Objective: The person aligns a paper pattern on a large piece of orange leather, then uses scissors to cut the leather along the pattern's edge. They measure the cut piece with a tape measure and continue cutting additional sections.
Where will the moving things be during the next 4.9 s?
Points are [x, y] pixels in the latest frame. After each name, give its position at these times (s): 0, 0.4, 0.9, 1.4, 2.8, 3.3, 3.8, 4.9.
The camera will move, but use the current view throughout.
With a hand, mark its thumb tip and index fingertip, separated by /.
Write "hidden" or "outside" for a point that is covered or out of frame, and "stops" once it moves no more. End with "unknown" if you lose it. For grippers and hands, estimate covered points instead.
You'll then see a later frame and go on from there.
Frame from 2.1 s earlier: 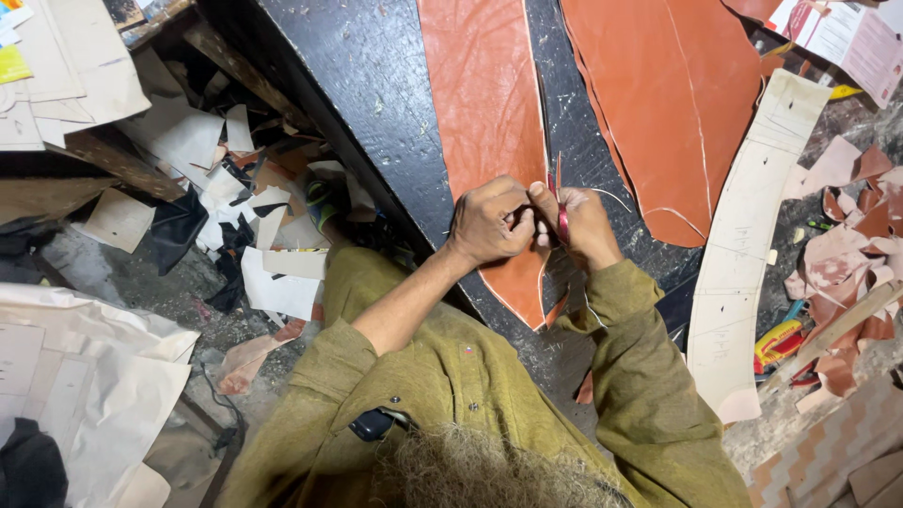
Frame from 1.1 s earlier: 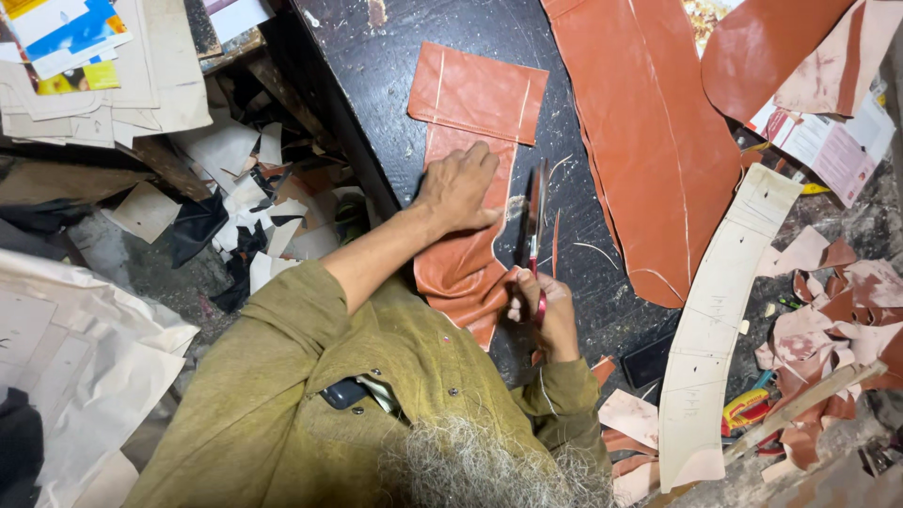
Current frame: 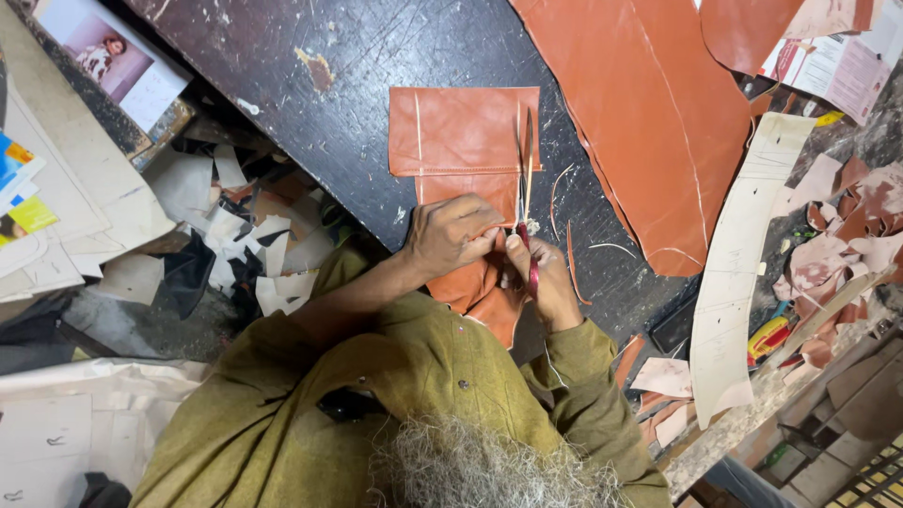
red-handled scissors: [523, 212] [519, 210] [522, 220] [522, 213] [580, 283] [586, 356] [497, 366] [488, 327]
narrow orange leather sleeve piece: [466, 205] [465, 203] [466, 203] [465, 201] [445, 181] [419, 179] [532, 130] [543, 122]
left hand: [490, 234]/[493, 220] [493, 235]/[498, 218] [491, 234]/[496, 218] [491, 231]/[496, 216] [502, 236]/[518, 212] [522, 288]/[517, 274] [578, 120]/[599, 79] [471, 208]/[470, 206]
right hand: [509, 242]/[500, 261] [498, 244]/[502, 270] [506, 252]/[503, 266] [505, 247]/[501, 268] [552, 306]/[551, 322] [556, 381]/[548, 387] [489, 393]/[472, 408] [474, 346]/[455, 353]

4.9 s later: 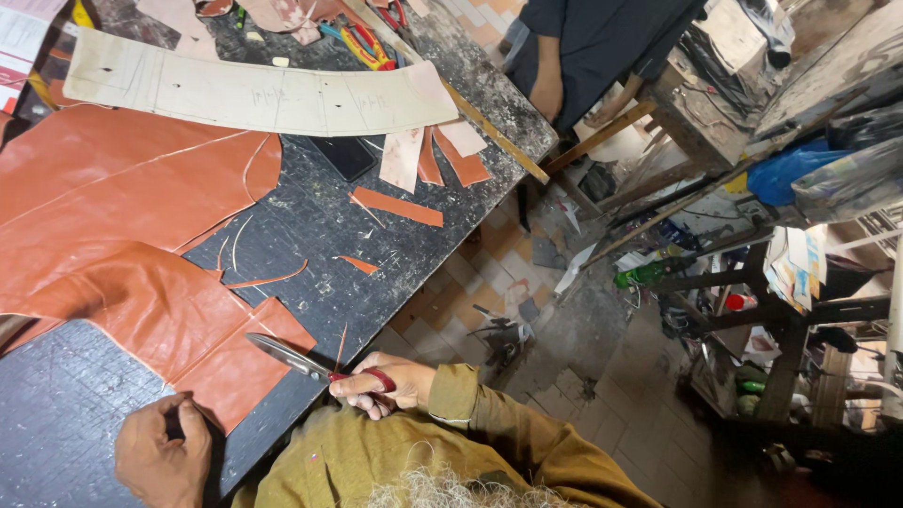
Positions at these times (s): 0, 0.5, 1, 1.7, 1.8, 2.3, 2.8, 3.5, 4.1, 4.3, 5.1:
red-handled scissors: [319, 371] [319, 371] [318, 370] [320, 367] [320, 368] [320, 354] [346, 339] [283, 342] [344, 327] [364, 329] [360, 351]
narrow orange leather sleeve piece: [120, 294] [120, 294] [120, 294] [120, 294] [120, 294] [120, 294] [141, 295] outside [73, 363] [73, 363] [111, 358]
left hand: [185, 402]/[185, 402] [188, 408]/[184, 408] [190, 406]/[188, 412] [181, 402]/[178, 399] [180, 402]/[177, 400] [195, 400]/[189, 393] [242, 365]/[231, 363] outside [261, 384]/[248, 380] [273, 397]/[256, 383] [283, 406]/[277, 396]
right hand: [335, 387]/[348, 401] [337, 388]/[346, 405] [337, 392]/[353, 407] [339, 383]/[358, 394] [340, 382]/[357, 393] [352, 381]/[365, 388] [371, 361]/[381, 373] [291, 366]/[314, 365] [350, 355]/[363, 363] [380, 357]/[398, 364] [378, 377]/[393, 371]

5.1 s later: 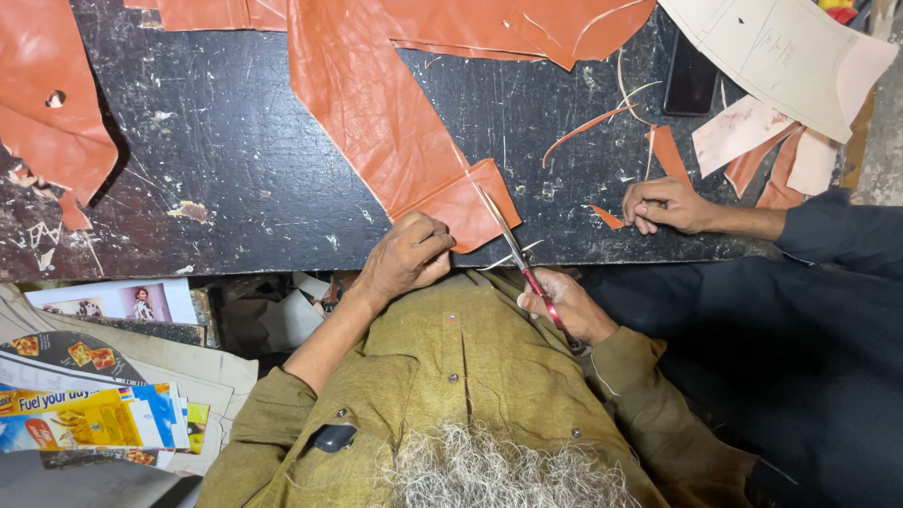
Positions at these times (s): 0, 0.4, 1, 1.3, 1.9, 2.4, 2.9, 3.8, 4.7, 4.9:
red-handled scissors: [522, 262] [524, 267] [517, 264] [513, 269] [507, 265] [509, 266] [511, 270] [507, 255] [500, 236] [495, 225]
narrow orange leather sleeve piece: [360, 92] [360, 95] [357, 89] [358, 87] [367, 63] [363, 66] [365, 67] [363, 81] [354, 94] [353, 92]
left hand: [444, 254]/[449, 243] [445, 256]/[449, 245] [458, 181]/[469, 154] [459, 175]/[464, 162] [460, 190]/[481, 171] [453, 189]/[463, 177] [455, 190]/[464, 177] [442, 200]/[459, 171] [447, 200]/[446, 155] [443, 197]/[441, 152]
right hand: [518, 297]/[529, 302] [516, 299]/[531, 310] [514, 302]/[525, 317] [508, 308]/[521, 321] [501, 307]/[514, 321] [501, 306]/[513, 319] [501, 304]/[511, 317] [508, 289]/[512, 303] [486, 273]/[512, 293] [479, 257]/[508, 277]

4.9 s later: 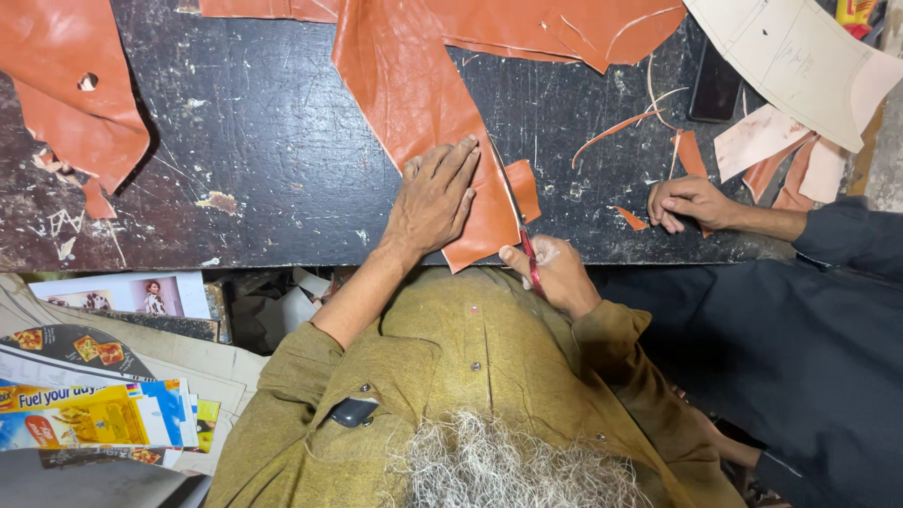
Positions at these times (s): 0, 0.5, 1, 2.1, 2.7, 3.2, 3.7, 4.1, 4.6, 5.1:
red-handled scissors: [519, 223] [522, 227] [524, 230] [568, 202] [564, 203] [567, 188] [544, 110] stops
narrow orange leather sleeve piece: [402, 85] [402, 85] [405, 78] [529, 271] stops
wide orange leather sleeve piece: [494, 25] [494, 25] [494, 25] [494, 25] [494, 25] outside outside [510, 143] [483, 139] [480, 132]
left hand: [471, 194]/[471, 149] [470, 190]/[471, 148] [471, 195]/[473, 151] [291, 22]/[299, 0] outside outside outside [529, 272]/[501, 286] [598, 177]/[605, 156] [599, 203]/[607, 189]
right hand: [503, 255]/[530, 275] [503, 257]/[528, 279] [500, 249]/[526, 274] [538, 238]/[557, 259] [543, 241]/[565, 253] [553, 230]/[568, 231] [558, 180]/[552, 150] [588, 217]/[592, 199] [609, 228]/[613, 210] [606, 240]/[638, 211]

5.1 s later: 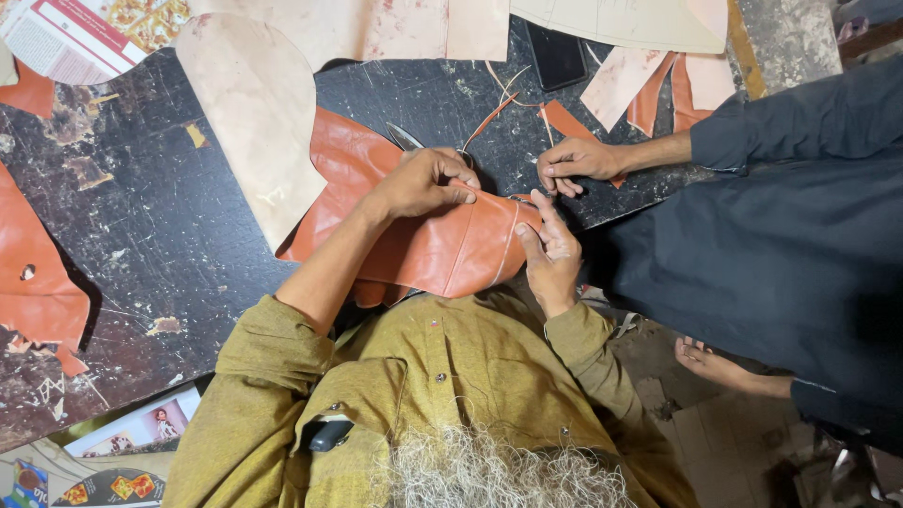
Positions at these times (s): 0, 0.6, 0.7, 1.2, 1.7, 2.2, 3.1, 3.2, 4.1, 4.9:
wide orange leather sleeve piece: [346, 183] [350, 180] [355, 169] [367, 179] [367, 180] [368, 185] [351, 185] stops
left hand: [481, 200]/[484, 184] [488, 193]/[486, 197] [484, 193]/[482, 197] [498, 190]/[481, 199] [499, 191]/[482, 200] [500, 190]/[486, 199] [497, 191]/[482, 192] stops
right hand: [519, 228]/[537, 190] [524, 213]/[527, 196] [526, 212]/[523, 206] [536, 201]/[529, 201] [536, 202]/[527, 203] [536, 203]/[528, 202] [533, 197]/[523, 197] stops

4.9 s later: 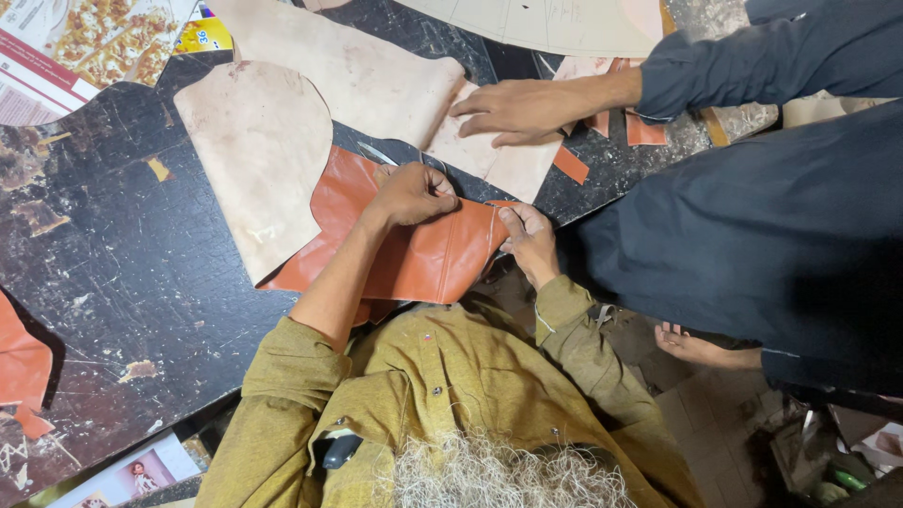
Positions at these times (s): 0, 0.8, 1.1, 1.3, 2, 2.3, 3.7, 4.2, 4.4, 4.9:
narrow orange leather sleeve piece: [370, 310] [370, 310] [370, 310] [370, 310] [370, 310] [370, 310] [320, 201] [201, 280] stops
wide orange leather sleeve piece: [339, 205] [355, 223] [346, 220] [304, 212] [119, 197] [103, 209] stops
left hand: [466, 202]/[452, 207] [306, 184]/[278, 157] [241, 156]/[235, 147] [76, 164]/[85, 163] outside [231, 306]/[216, 277] [195, 223]/[189, 222] [130, 344]/[132, 310] [156, 336]/[129, 306] [303, 266]/[260, 225]
right hand: [498, 201]/[491, 207] [498, 212]/[497, 216] [491, 222]/[496, 210] [468, 248]/[479, 194] [440, 122]/[438, 88] [400, 269]/[379, 236] [481, 176]/[450, 143] [438, 244]/[421, 237] [456, 245]/[435, 244] [480, 107]/[488, 68]

